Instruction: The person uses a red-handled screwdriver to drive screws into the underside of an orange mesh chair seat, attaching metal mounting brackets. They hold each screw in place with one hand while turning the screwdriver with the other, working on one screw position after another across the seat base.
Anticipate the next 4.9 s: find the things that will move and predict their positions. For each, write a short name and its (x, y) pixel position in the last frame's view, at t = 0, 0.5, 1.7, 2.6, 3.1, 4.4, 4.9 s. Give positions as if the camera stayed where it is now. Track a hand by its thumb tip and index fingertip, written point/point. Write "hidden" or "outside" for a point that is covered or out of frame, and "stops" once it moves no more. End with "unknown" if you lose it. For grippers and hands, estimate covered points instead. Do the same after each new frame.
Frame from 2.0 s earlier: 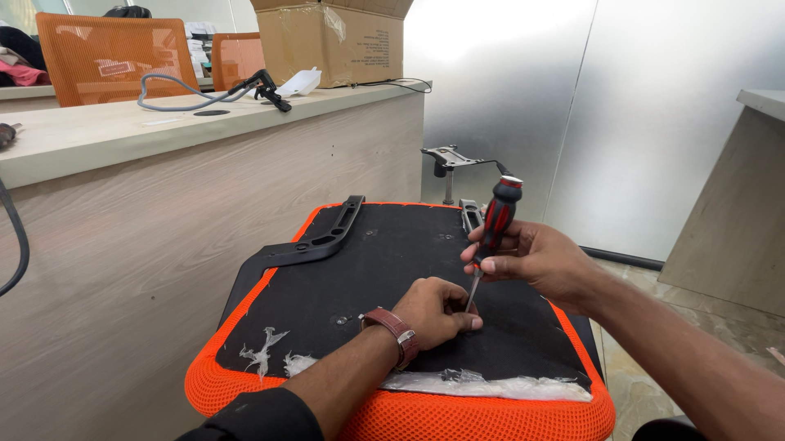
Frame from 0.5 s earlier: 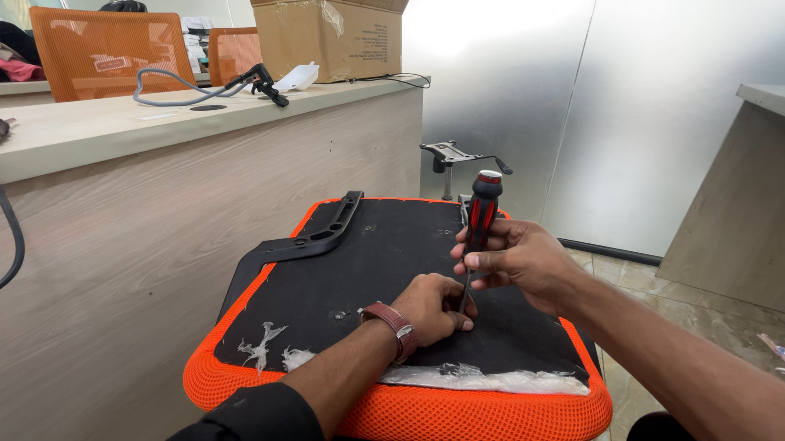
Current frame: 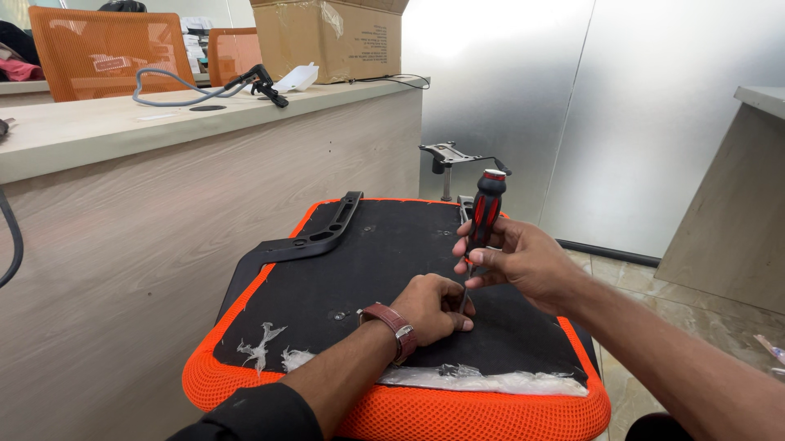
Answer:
red and black screwdriver: (481, 228) (480, 228) (377, 218) (376, 222) (361, 223) (373, 222) (362, 220)
left hand: (471, 326)/(469, 316) (468, 327)/(468, 316) (351, 322)/(352, 313) (359, 319)/(357, 309) (361, 315)/(353, 312) (367, 308)/(368, 298) (368, 312)/(360, 300)
right hand: (470, 256)/(462, 234) (468, 254)/(462, 239) (356, 226)/(370, 210) (352, 229)/(360, 224) (347, 243)/(349, 232) (356, 222)/(355, 232) (350, 238)/(348, 228)

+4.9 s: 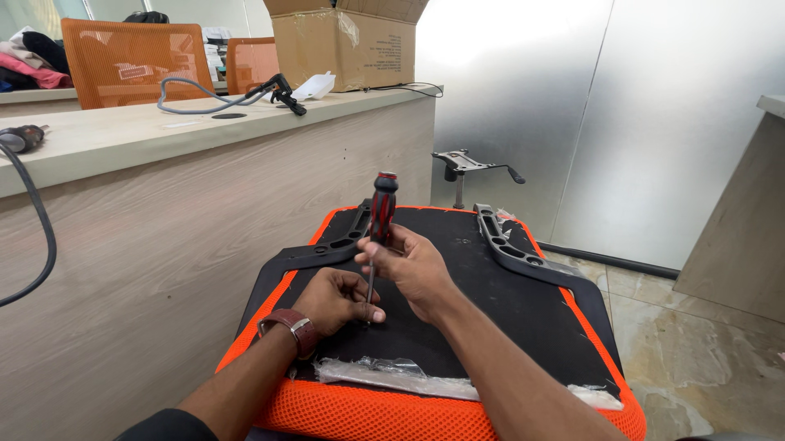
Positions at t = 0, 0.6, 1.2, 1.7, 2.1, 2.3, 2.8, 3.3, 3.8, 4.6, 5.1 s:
red and black screwdriver: (379, 227) (392, 229) (387, 229) (398, 231) (386, 227) (391, 227) (387, 227) (381, 226) (371, 225) (382, 225) (388, 226)
left hand: (383, 318)/(376, 306) (379, 310)/(377, 299) (377, 307)/(380, 298) (378, 308)/(380, 301) (385, 313)/(370, 311) (381, 315)/(376, 308) (380, 311)/(382, 303) (381, 313)/(376, 303) (383, 313)/(376, 302) (377, 313)/(384, 297) (373, 301)/(380, 294)
right hand: (367, 245)/(366, 235) (364, 255)/(386, 263) (364, 250)/(372, 242) (373, 246)/(382, 248) (373, 247)/(377, 232) (369, 250)/(378, 240) (371, 247)/(373, 234) (367, 248)/(367, 229) (359, 246)/(363, 234) (358, 263)/(365, 246) (366, 270)/(371, 264)

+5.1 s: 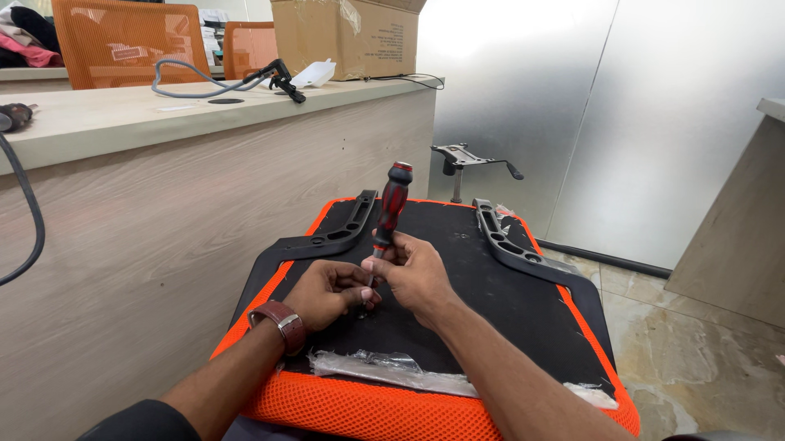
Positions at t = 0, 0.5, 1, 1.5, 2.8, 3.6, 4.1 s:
left hand: (371, 294)/(378, 286) (371, 301)/(373, 290) (375, 303)/(377, 290) (373, 304)/(375, 292) (375, 305)/(377, 288) (373, 311)/(381, 287) (374, 297)/(379, 286)
right hand: (365, 262)/(369, 257) (369, 236)/(371, 225) (365, 241)/(366, 221) (370, 242)/(374, 222) (362, 237)/(367, 234) (374, 233)/(377, 216) (382, 236)/(376, 218)

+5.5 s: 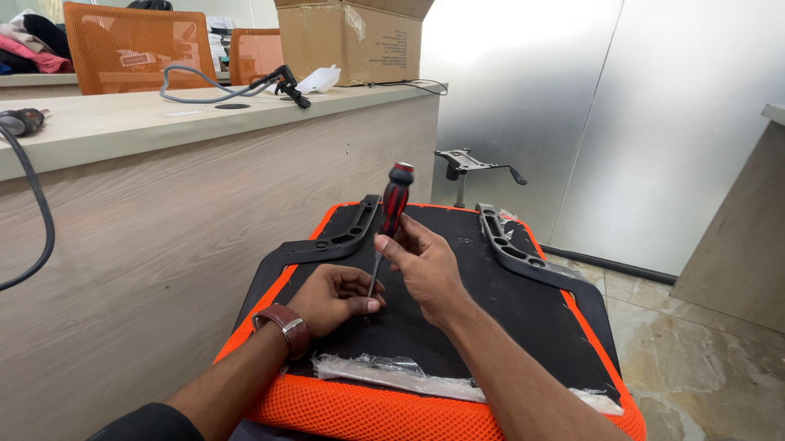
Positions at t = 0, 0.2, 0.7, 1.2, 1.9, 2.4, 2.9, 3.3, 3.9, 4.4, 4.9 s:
red and black screwdriver: (390, 218) (381, 216) (366, 216) (387, 218) (395, 220) (389, 217) (391, 218) (391, 218) (389, 216) (391, 216) (399, 216)
left hand: (378, 308)/(380, 293) (378, 308)/(378, 292) (373, 304)/(378, 291) (378, 306)/(380, 297) (381, 306)/(377, 306) (383, 313)/(377, 306) (386, 311)/(370, 310) (379, 309)/(378, 306) (382, 313)/(376, 307) (380, 329)/(374, 309) (379, 325)/(376, 305)
right hand: (375, 239)/(375, 219) (372, 237)/(366, 223) (366, 235)/(366, 214) (382, 239)/(380, 222) (377, 245)/(386, 235) (371, 245)/(370, 246) (374, 243)/(376, 237) (379, 241)/(389, 210) (379, 241)/(382, 221) stops

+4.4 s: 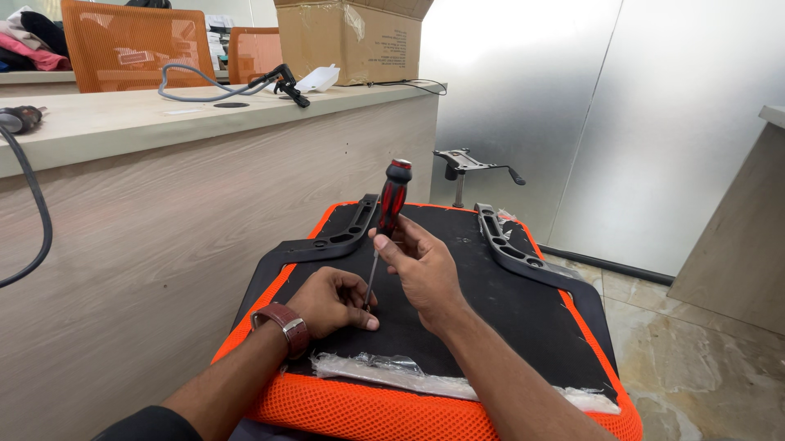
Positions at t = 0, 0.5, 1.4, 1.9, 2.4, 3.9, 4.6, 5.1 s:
left hand: (377, 328)/(372, 308) (377, 324)/(374, 305) (380, 303)/(373, 301) (376, 299)/(377, 298) (379, 306)/(373, 304) (375, 326)/(372, 306) (376, 299)/(372, 297) (379, 295)/(376, 294)

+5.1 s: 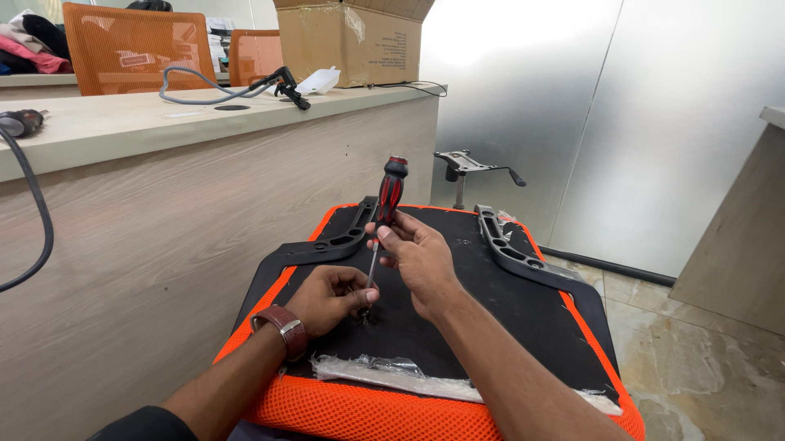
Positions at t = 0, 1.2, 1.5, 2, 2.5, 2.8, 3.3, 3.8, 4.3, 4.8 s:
red and black screwdriver: (385, 212) (395, 216) (391, 213) (398, 215) (393, 212) (397, 215) stops
left hand: (380, 296)/(377, 295) (379, 313)/(373, 306) (378, 315)/(374, 306) (378, 325)/(372, 304) stops
right hand: (375, 225)/(374, 217) (375, 242)/(374, 223) (380, 240)/(376, 229) stops

